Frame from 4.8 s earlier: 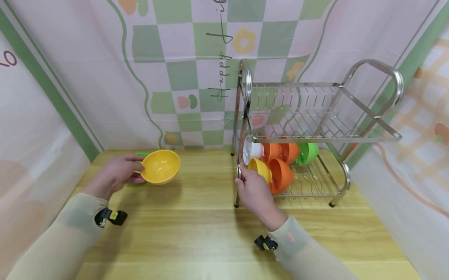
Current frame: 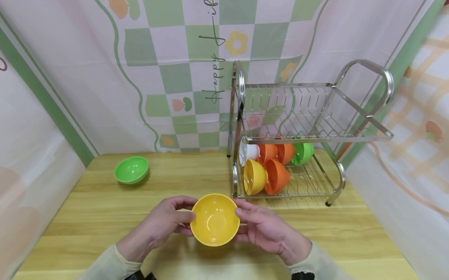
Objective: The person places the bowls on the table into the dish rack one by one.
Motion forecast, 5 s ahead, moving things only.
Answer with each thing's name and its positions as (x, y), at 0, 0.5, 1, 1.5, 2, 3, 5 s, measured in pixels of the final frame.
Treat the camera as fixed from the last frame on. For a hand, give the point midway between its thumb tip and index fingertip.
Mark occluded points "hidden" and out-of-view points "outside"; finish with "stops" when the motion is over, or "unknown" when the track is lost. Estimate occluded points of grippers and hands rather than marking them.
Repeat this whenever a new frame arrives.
yellow plastic bowl: (215, 220) (217, 219) (219, 219) (229, 210) (251, 195) (265, 194) hidden
left hand: (209, 210) (211, 210) (212, 209) (197, 177) (213, 169) (240, 173) (246, 175)
right hand: (241, 206) (242, 206) (243, 206) (254, 199) (277, 188) (292, 187) unknown

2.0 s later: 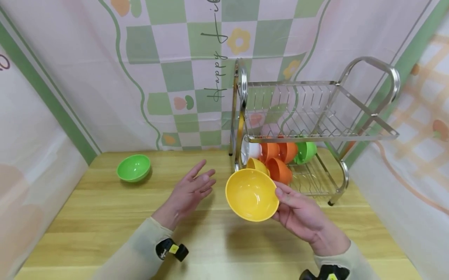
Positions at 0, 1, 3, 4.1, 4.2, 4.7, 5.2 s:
yellow plastic bowl: (253, 194) (267, 193) hidden (305, 172) (305, 173) (302, 174) (298, 174)
left hand: (215, 167) (242, 171) (248, 174) stops
right hand: (279, 187) (295, 187) unknown

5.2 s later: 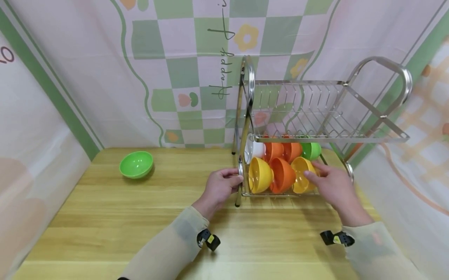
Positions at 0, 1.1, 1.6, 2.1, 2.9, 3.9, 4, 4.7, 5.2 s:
left hand: (252, 174) (252, 175) (251, 175) (252, 174) (252, 174) (251, 177) (251, 177) (224, 167) (209, 169)
right hand: (317, 166) (314, 167) (315, 167) (318, 166) (338, 154) (277, 165) (273, 166) (255, 171) (248, 170)

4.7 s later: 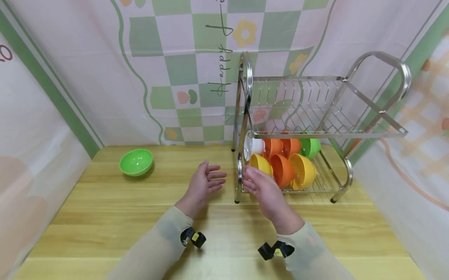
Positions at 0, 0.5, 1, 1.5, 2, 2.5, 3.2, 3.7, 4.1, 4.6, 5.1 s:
green plastic bowl: (136, 162) (136, 162) (136, 162) (136, 162) (136, 162) (136, 162) (138, 162) (137, 162) (138, 162) (145, 163) (157, 166)
left hand: (223, 163) (208, 166) (200, 165) (173, 161) (118, 149) (120, 159) (137, 163) (133, 167) (134, 167) (141, 166) (152, 166)

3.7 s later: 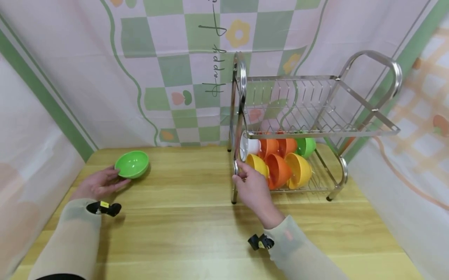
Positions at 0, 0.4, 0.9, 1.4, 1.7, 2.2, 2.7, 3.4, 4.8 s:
green plastic bowl: (132, 164) (133, 164) (140, 166) (151, 168) (158, 173) (173, 180) (185, 194) (202, 207) (201, 208)
left hand: (128, 169) (129, 170) (136, 169) (147, 168) (155, 170) (167, 177) (179, 189) (195, 201) (194, 201)

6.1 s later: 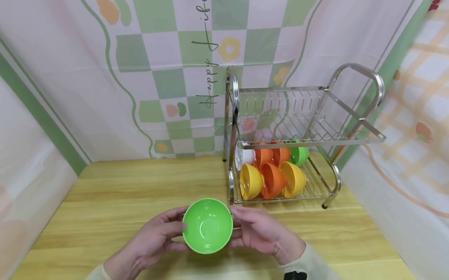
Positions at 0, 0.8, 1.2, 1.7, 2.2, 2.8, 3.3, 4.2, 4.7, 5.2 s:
green plastic bowl: (208, 226) (211, 227) (213, 227) (239, 210) (263, 193) (270, 189) (272, 190) (303, 177) (326, 167) hidden
left hand: (201, 218) (203, 219) (205, 218) (203, 194) (218, 179) (234, 179) (241, 181) stops
right hand: (233, 211) (236, 211) (239, 211) (264, 199) (289, 185) (296, 182) (299, 182) (331, 171) (350, 163) unknown

